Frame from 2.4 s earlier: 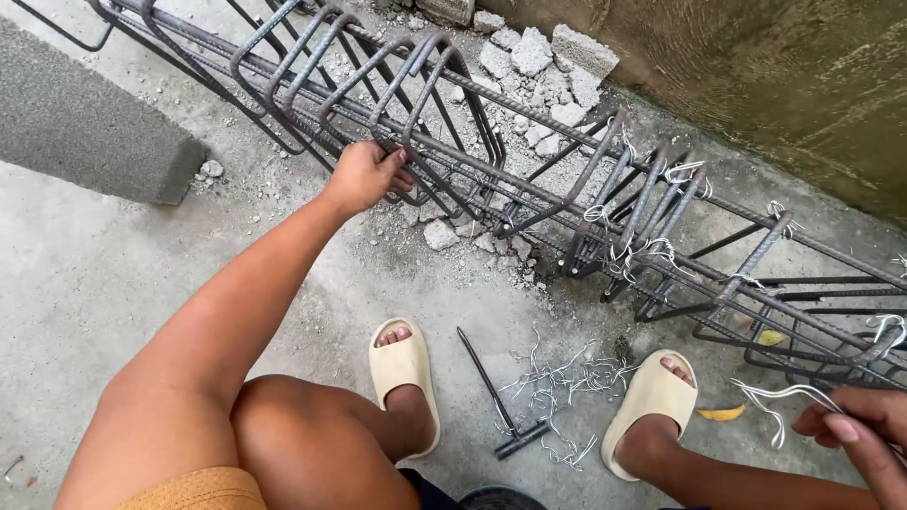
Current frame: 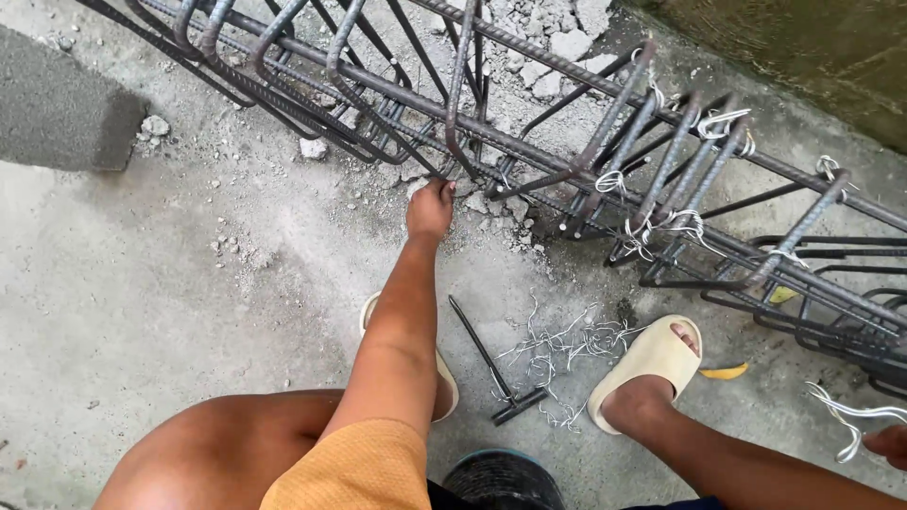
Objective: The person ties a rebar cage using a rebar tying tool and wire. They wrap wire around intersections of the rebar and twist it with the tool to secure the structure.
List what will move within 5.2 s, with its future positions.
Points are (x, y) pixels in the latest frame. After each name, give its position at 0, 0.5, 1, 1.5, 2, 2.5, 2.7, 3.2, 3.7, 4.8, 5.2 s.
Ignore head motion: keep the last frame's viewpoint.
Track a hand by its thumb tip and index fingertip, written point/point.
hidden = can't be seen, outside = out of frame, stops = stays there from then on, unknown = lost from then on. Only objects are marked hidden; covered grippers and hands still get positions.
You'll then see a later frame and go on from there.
bent piece of silver tie wire: hidden hidden (792, 386) (853, 405) (691, 374) hidden hidden hidden hidden (520, 139) (523, 148)
rectangular rebar stirrup: (455, 106) (452, 100) (470, 110) (470, 110) (470, 110) (470, 110) (470, 110) (515, 104) (530, 86) (571, 59) (616, 49)
left hand: (450, 185)/(447, 190) (430, 177)/(435, 170) (452, 205)/(451, 201) (537, 187)/(536, 170) (482, 214)/(490, 207) (491, 194)/(499, 185) (491, 189)/(502, 180) (496, 171)/(504, 160) (498, 169)/(503, 153) (500, 160)/(503, 152) (508, 154)/(514, 153)

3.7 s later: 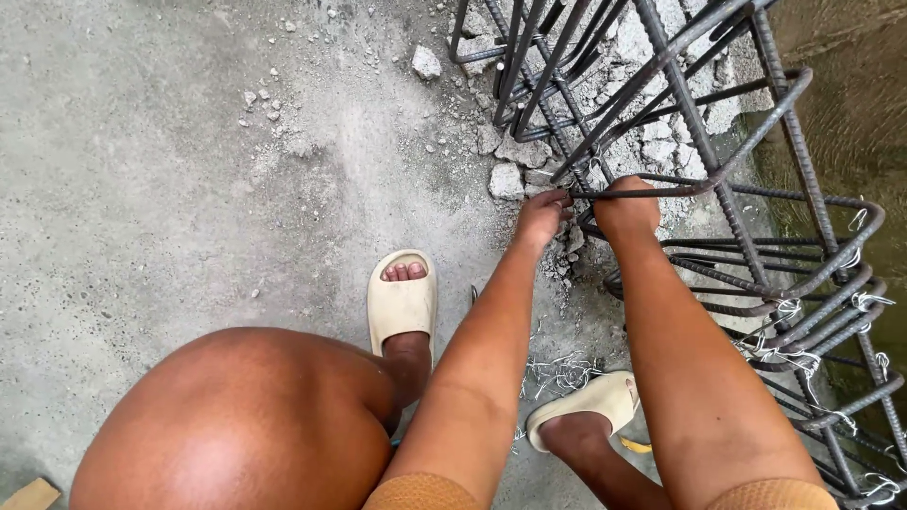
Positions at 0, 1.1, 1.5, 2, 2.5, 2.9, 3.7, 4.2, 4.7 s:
bent piece of silver tie wire: hidden (594, 193) (585, 200) (576, 201) (567, 202) (560, 203) hidden hidden hidden
rectangular rebar stirrup: (713, 178) (710, 173) (729, 187) (695, 173) (697, 181) (671, 159) (620, 179) (523, 127) (523, 127)
left hand: (559, 204)/(565, 193) (569, 199)/(569, 193) (575, 198)/(575, 199) (554, 197)/(550, 196) (576, 197)/(576, 201) (560, 208)/(558, 207) (569, 210)/(560, 202) (544, 214)/(535, 188) (520, 210)/(517, 177)
right hand: (608, 197)/(615, 208) (594, 191)/(592, 198) (598, 195)/(600, 205) (579, 199)/(579, 210) (609, 204)/(616, 216) (583, 218)/(589, 228) (545, 252)/(556, 230) (520, 298)/(524, 277) (488, 363)/(488, 359)

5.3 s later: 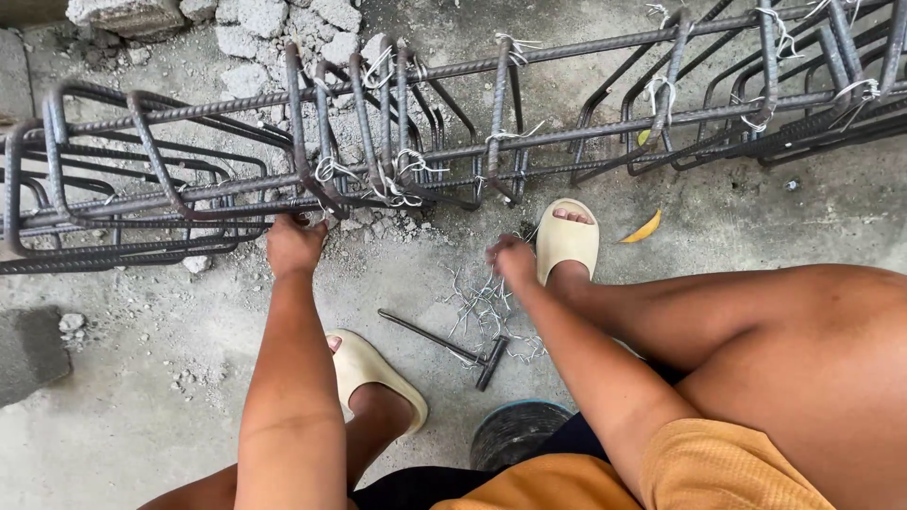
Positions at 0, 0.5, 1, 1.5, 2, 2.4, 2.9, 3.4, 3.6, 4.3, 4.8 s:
T-handled metal rebar tying tool: (445, 344) (445, 344) (445, 344) (445, 344) (445, 344) (445, 344) (439, 326) (445, 332) (442, 352) (419, 355) (440, 315)
bent piece of silver tie wire: (325, 217) (336, 216) (332, 219) (333, 216) (329, 210) (325, 204) (314, 191) (325, 200) (332, 199) (347, 195) (339, 186)
left hand: (325, 228)/(307, 229) (330, 229)/(312, 227) (331, 226)/(314, 228) (329, 226)/(314, 232) (337, 224)/(325, 227) (325, 223)/(321, 227) (318, 204)/(318, 201) (328, 210)/(326, 203) (333, 206)/(331, 200) (351, 198)/(348, 189) (344, 191)/(343, 183)
right hand: (499, 255)/(496, 238) (517, 205)/(524, 188) (557, 193)/(551, 189) (567, 186)/(583, 166) (576, 182)/(584, 171) (563, 212)/(564, 208) (515, 352)/(492, 353) (510, 358)/(504, 355) (512, 393)/(494, 375) (473, 310)/(494, 320) (531, 289)/(512, 251)

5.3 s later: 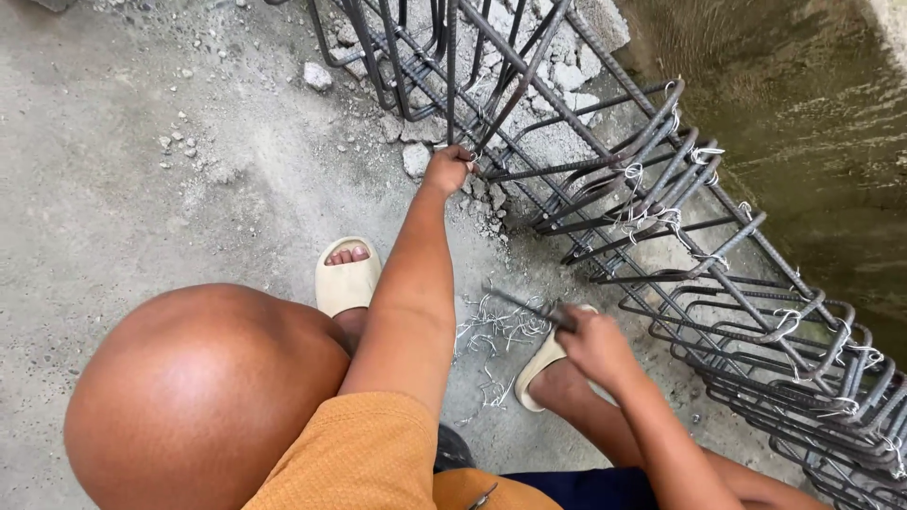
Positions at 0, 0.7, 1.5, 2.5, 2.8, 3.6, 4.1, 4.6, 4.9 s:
T-handled metal rebar tying tool: (531, 307) (549, 240) (517, 157) (547, 142) (552, 143) (551, 149) (550, 202) (555, 217) (562, 214)
left hand: (473, 169)/(475, 161) (470, 167)/(470, 159) (472, 161)/(474, 156) (467, 165)/(469, 159) (468, 170)/(469, 165) (464, 165)/(468, 166) (461, 168)/(464, 171) (451, 169)/(452, 166) (438, 187)/(443, 196)
right hand: (556, 336)/(557, 316) (566, 237)/(561, 225) (543, 158)/(534, 145) (592, 129)/(567, 156) (602, 125)/(567, 146) (605, 124)/(575, 146) (575, 216)/(556, 248) (574, 233)/(559, 255) (581, 230)/(562, 253)

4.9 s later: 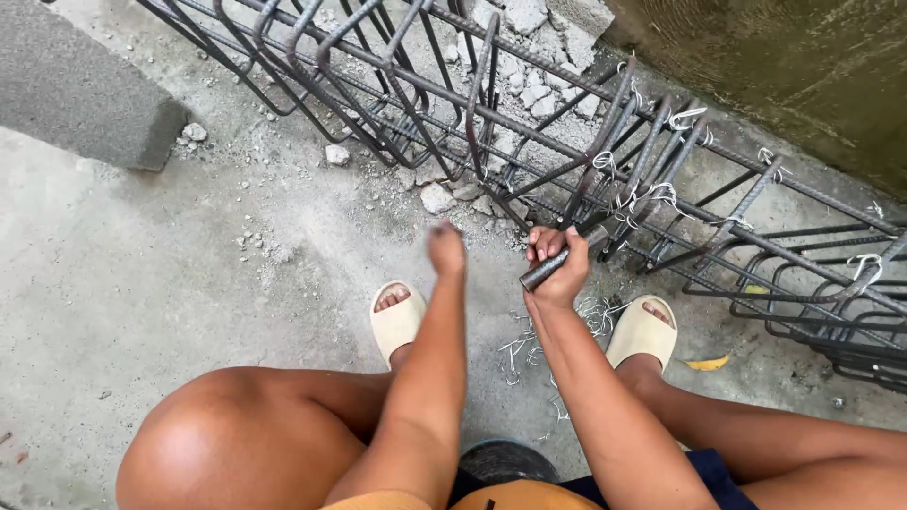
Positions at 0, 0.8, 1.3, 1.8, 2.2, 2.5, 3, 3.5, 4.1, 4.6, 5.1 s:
T-handled metal rebar tying tool: (520, 224) (531, 244) (517, 223) (500, 221) (508, 227) (510, 239) (505, 256) (494, 267) (473, 275) stops
left hand: (452, 218)/(462, 224) (502, 193)/(517, 197) (477, 189)/(489, 198) (480, 191)/(485, 192) (463, 190)/(466, 197) (467, 192)/(467, 197) (460, 196)/(452, 203) (460, 203)/(475, 210) (449, 203)/(467, 216) (470, 193)/(477, 210) (470, 196)/(473, 208)
right hand: (573, 229)/(556, 257) (548, 322)/(519, 278) (539, 272)/(522, 235) (530, 273)/(527, 230) (536, 269)/(527, 239) (524, 265)/(517, 237) (539, 275)/(514, 268) (521, 289)/(508, 300) (463, 333)/(471, 318) (460, 308)/(467, 307) (486, 309)/(513, 273)

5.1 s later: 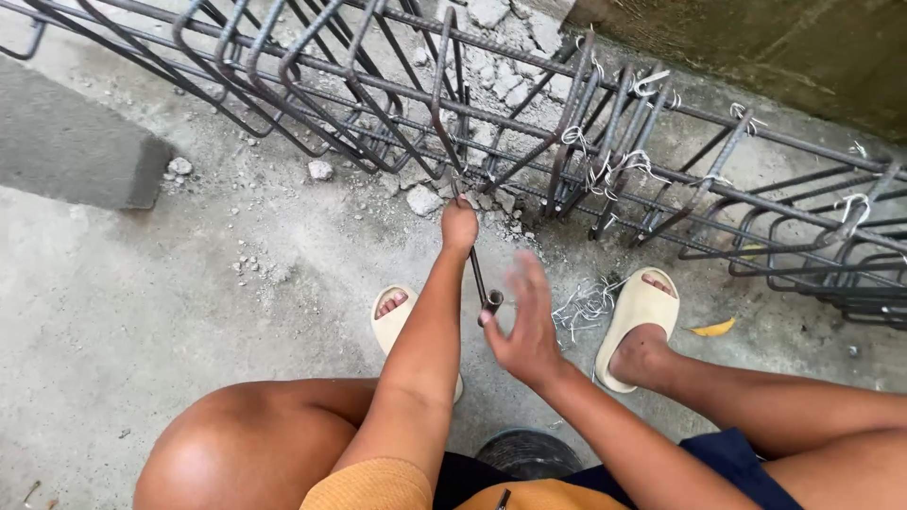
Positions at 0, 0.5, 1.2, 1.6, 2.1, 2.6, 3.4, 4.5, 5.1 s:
T-handled metal rebar tying tool: (476, 269) (476, 263) (473, 260) (489, 267) (492, 263) (495, 253) (497, 256) (485, 199) (487, 188)
left hand: (462, 196)/(467, 207) (465, 192)/(470, 206) (472, 204)/(469, 211) (484, 202)/(479, 210) (477, 202)/(476, 213) (484, 206)/(493, 221) (473, 205)/(474, 218) (419, 135)/(410, 141) (413, 114)/(402, 120)
right hand: (486, 308)/(506, 268) (514, 321)/(479, 302) (475, 323)/(478, 266) (477, 312)/(486, 261) (484, 301)/(501, 270) (491, 288)/(484, 270) (515, 275)/(499, 264) (468, 214)/(483, 220) (478, 178)/(486, 185)

